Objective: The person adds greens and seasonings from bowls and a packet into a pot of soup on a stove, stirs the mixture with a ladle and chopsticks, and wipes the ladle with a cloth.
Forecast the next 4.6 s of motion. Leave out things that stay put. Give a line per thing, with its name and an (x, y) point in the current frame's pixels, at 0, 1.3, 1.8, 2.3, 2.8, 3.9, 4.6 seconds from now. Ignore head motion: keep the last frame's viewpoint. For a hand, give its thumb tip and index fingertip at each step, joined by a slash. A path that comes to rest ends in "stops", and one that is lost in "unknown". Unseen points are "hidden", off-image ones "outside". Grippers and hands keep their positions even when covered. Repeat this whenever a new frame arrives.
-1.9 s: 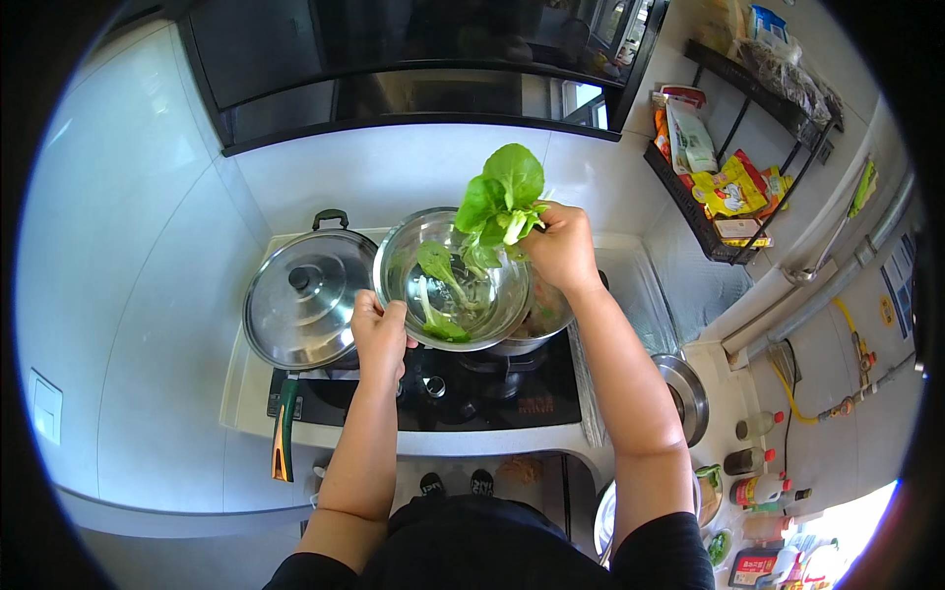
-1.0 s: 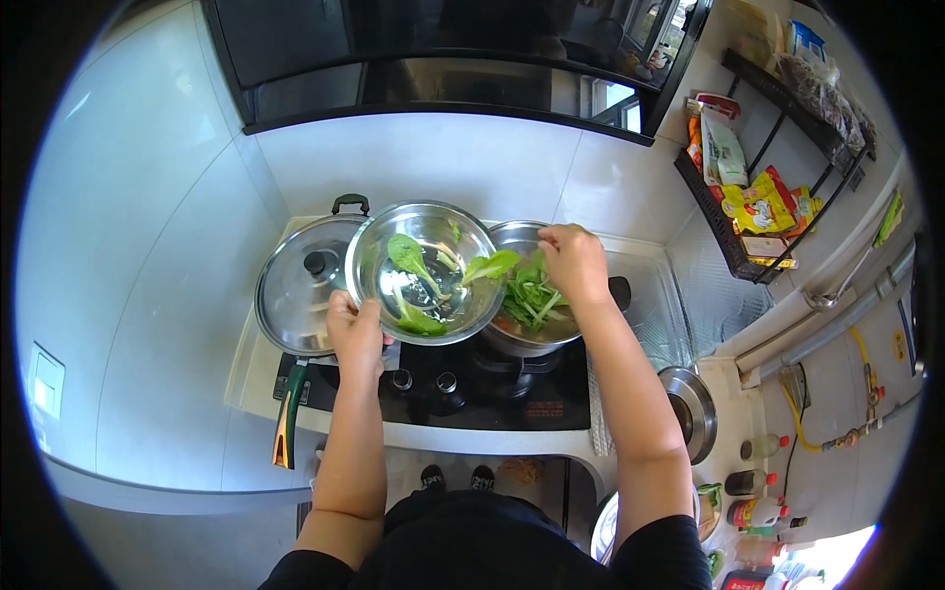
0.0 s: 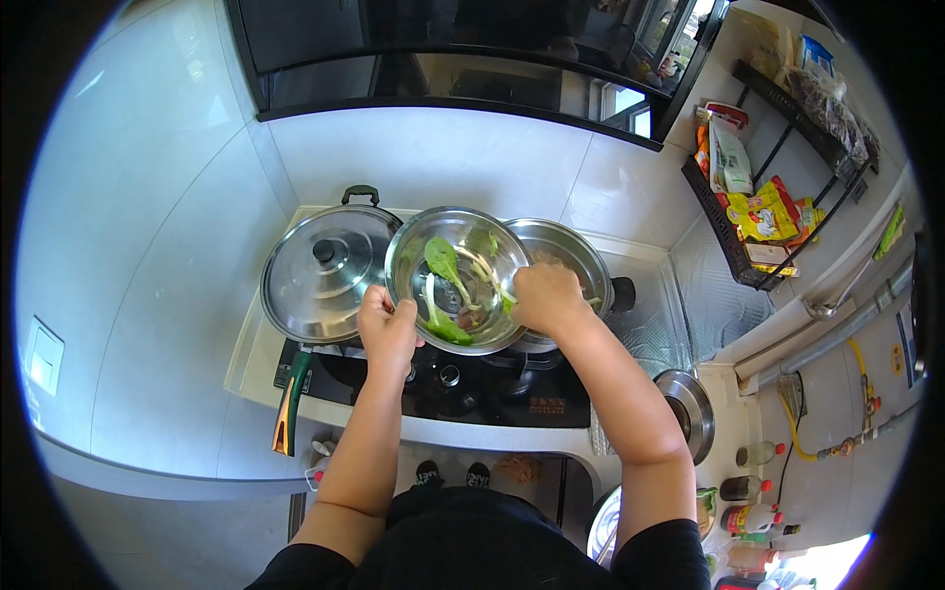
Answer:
small steel bowl: (458, 280) (457, 283) (460, 291) (448, 284) (469, 284) (445, 277) (656, 365)
broad green leaf with stem: (443, 261) (443, 261) (438, 272) (503, 211) (560, 274) hidden hidden
narrow green leaf with stem: (446, 326) (446, 326) (446, 326) (446, 326) (452, 338) (512, 235) hidden
left hand: (408, 298)/(395, 306) (408, 302)/(394, 312) (413, 309)/(400, 317) (396, 305)/(386, 311) (420, 305)/(405, 313) (392, 301)/(384, 305) (617, 357)/(604, 361)
right hand: (526, 303)/(530, 295) (503, 265)/(510, 256) (465, 303)/(476, 285) (516, 240)/(531, 238) (451, 332)/(466, 320) (548, 214)/(548, 213) (694, 412)/(681, 415)

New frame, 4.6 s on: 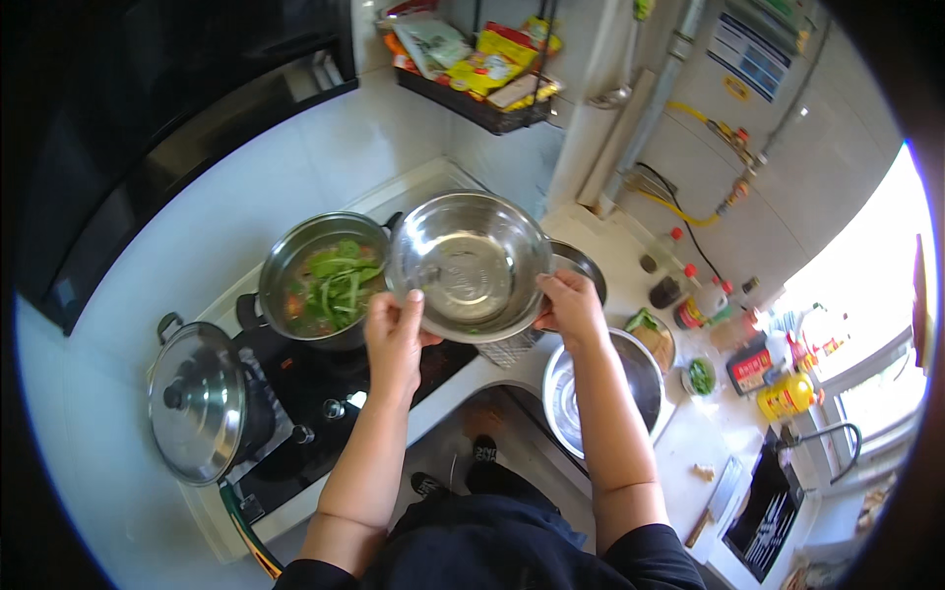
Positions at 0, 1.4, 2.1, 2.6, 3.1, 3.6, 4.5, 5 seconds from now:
small steel bowl: (470, 265) (624, 267) stops
small white bowl: (700, 378) (700, 378) (697, 375) (624, 343) (507, 345) (256, 340) (240, 343) (240, 342)
pair of wooden chopsticks: hidden (625, 434) (625, 434) (625, 434) (601, 406) (365, 286) (337, 260) (335, 271)
left hand: (415, 292)/(411, 303) (655, 299)/(639, 313) (682, 345)/(663, 352) (606, 348)/(600, 330) (484, 355)/(477, 339) (239, 361)/(241, 350) (226, 363)/(229, 358) (226, 362)/(226, 356)
right hand: (542, 275)/(532, 286) (683, 332)/(683, 332) (691, 393)/(694, 388) (652, 359)/(644, 354) (591, 408)/(580, 403) (361, 293)/(366, 291) (337, 266)/(351, 273) (348, 281)/(348, 277)

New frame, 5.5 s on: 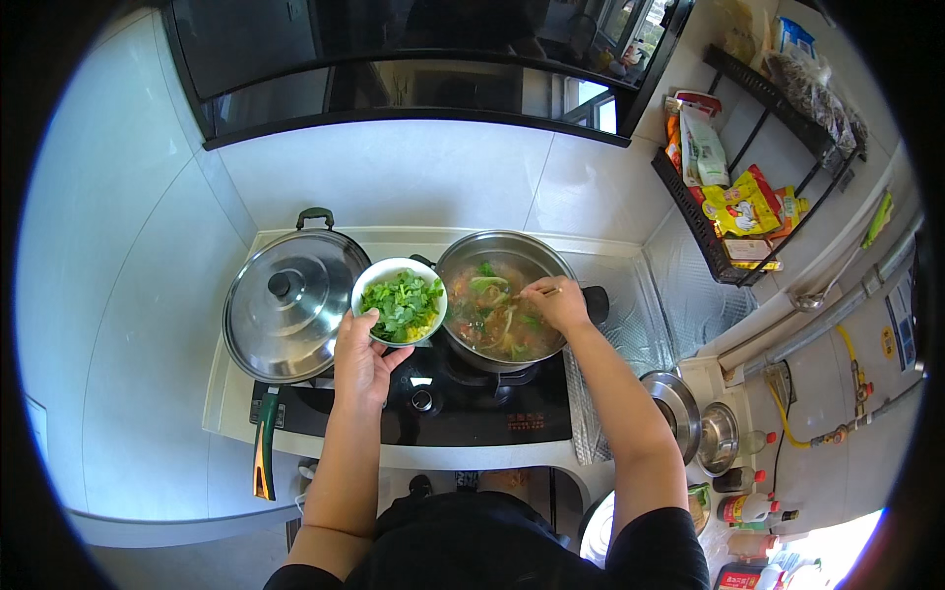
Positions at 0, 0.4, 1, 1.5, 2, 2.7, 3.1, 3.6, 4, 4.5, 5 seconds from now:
pair of wooden chopsticks: (529, 296) (551, 310) (531, 288) (532, 291) (522, 326) (525, 296) (544, 318) (554, 294) (533, 312) (563, 310) (539, 326)
right hand: (525, 294)/(528, 290) (543, 301)/(545, 304) (523, 292)/(523, 285) (515, 300)/(520, 299) (506, 334)/(505, 327) (519, 295)/(526, 294) (536, 313)/(543, 314) (550, 291)/(553, 287) (520, 302)/(526, 301) (558, 295)/(563, 300) (535, 316)/(537, 318)

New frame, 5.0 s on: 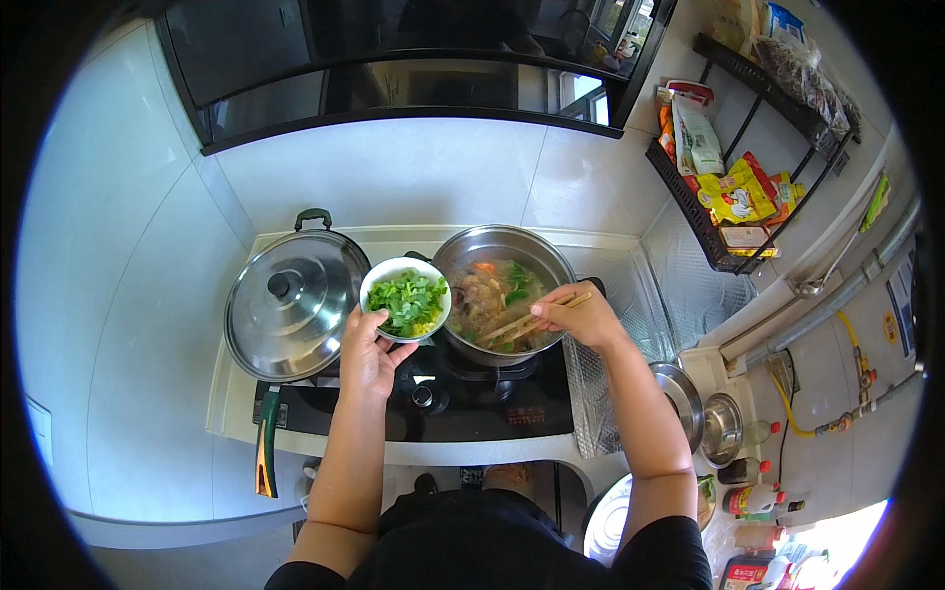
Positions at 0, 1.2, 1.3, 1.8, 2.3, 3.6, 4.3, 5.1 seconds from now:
small white bowl: (405, 299) (432, 284) (442, 279) (464, 268) (464, 264) (479, 241) (449, 247) (440, 255)
pair of wooden chopsticks: (534, 317) (571, 305) (571, 302) (550, 334) (559, 322) (566, 311) (554, 340) (531, 311)
left hand: (383, 311)/(378, 300) (417, 291)/(398, 266) (430, 286)/(412, 256) (453, 276)/(441, 237) (458, 273)/(449, 229) (465, 257)/(462, 204) (424, 246)/(425, 228) (416, 256)/(407, 233)
right hand: (533, 308)/(535, 311) (565, 297)/(568, 299) (578, 288)/(580, 291) (547, 322)/(552, 325) (562, 311)/(567, 312) (565, 302)/(569, 303) (547, 333)/(553, 331) (526, 309)/(528, 306)

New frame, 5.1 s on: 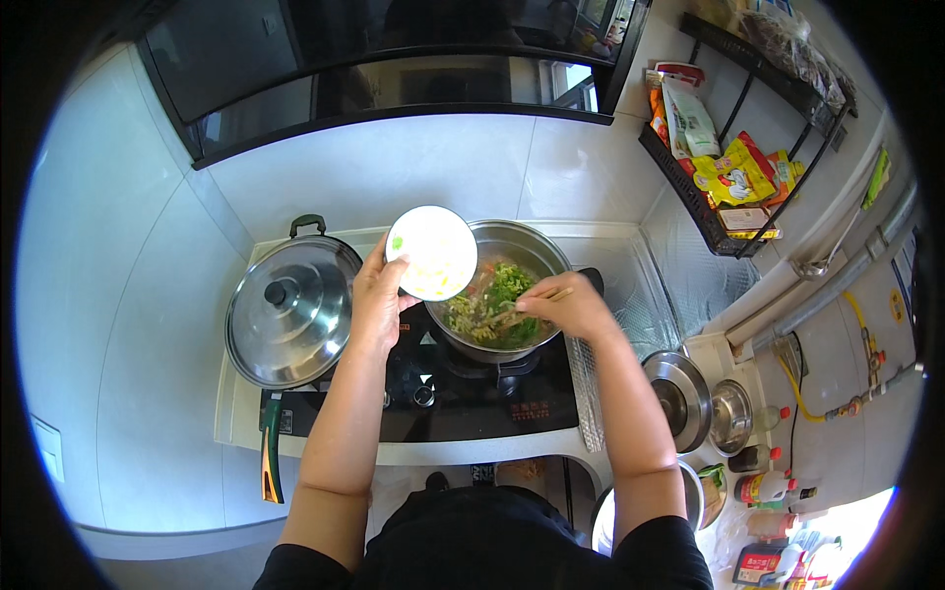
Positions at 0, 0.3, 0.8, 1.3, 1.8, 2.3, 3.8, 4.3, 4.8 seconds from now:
pair of wooden chopsticks: (527, 305) (522, 317) (532, 292) (534, 314) (538, 283) (504, 322) (539, 284) (544, 322) (541, 344)
left hand: (406, 257)/(398, 234) (416, 255)/(405, 234) (418, 255)/(405, 237) (412, 254)/(398, 237) (405, 256)/(389, 240) (412, 252)/(397, 237) (408, 251)/(391, 236) (424, 251)/(409, 239) (421, 258)/(405, 246)
right hand: (521, 304)/(524, 301) (507, 320)/(511, 313) (524, 286)/(530, 283) (526, 320)/(526, 313) (537, 280)/(539, 277) (494, 316)/(494, 312) (536, 278)/(541, 277) (537, 317)/(544, 311) (536, 338)/(544, 328)

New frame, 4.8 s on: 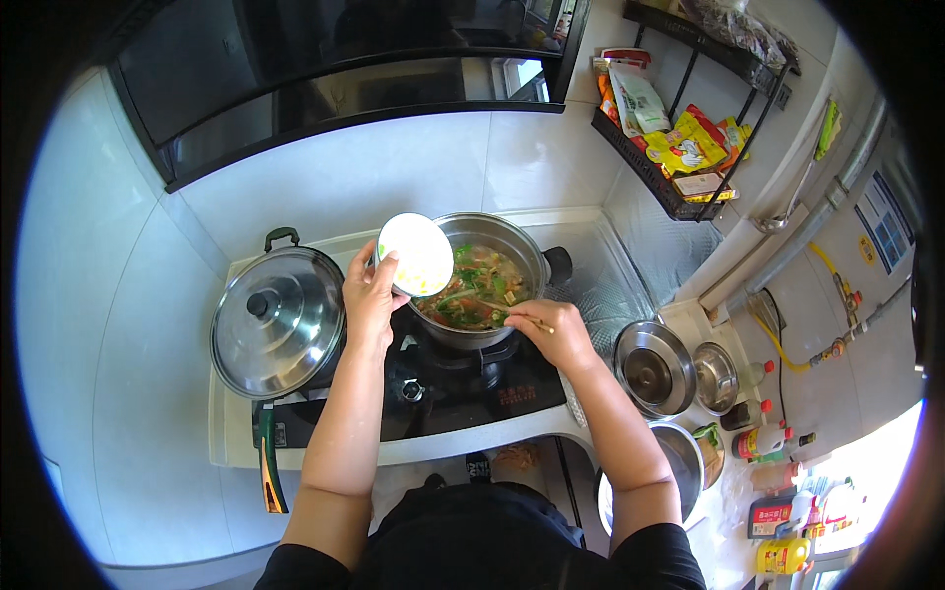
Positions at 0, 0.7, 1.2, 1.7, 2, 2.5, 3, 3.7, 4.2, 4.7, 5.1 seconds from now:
small white bowl: (413, 255) (401, 260) (407, 261) (431, 276) (527, 326) (625, 438) (584, 409) (448, 273) (452, 249) (451, 237) (446, 236)
pair of wooden chopsticks: (517, 316) (511, 289) (543, 325) (584, 329) (672, 372) (635, 504) (632, 535) hidden hidden hidden hidden
left hand: (394, 251)/(377, 244) (380, 257)/(363, 251) (388, 257)/(371, 249) (410, 273)/(401, 267) (495, 324)/(498, 319) (610, 440)/(604, 422) (560, 402)/(559, 378) (408, 267)/(423, 256) (416, 238)/(426, 231) (431, 233)/(418, 214) (426, 233)/(413, 213)
right hand: (512, 315)/(518, 305) (509, 275)/(518, 280) (549, 322)/(552, 318) (606, 302)/(597, 314) (700, 393)/(689, 389) (598, 519)/(618, 509) (622, 465)/(627, 442) (438, 292)/(423, 283) (436, 261)/(426, 259) (444, 246)/(441, 248) (427, 262)/(429, 261)

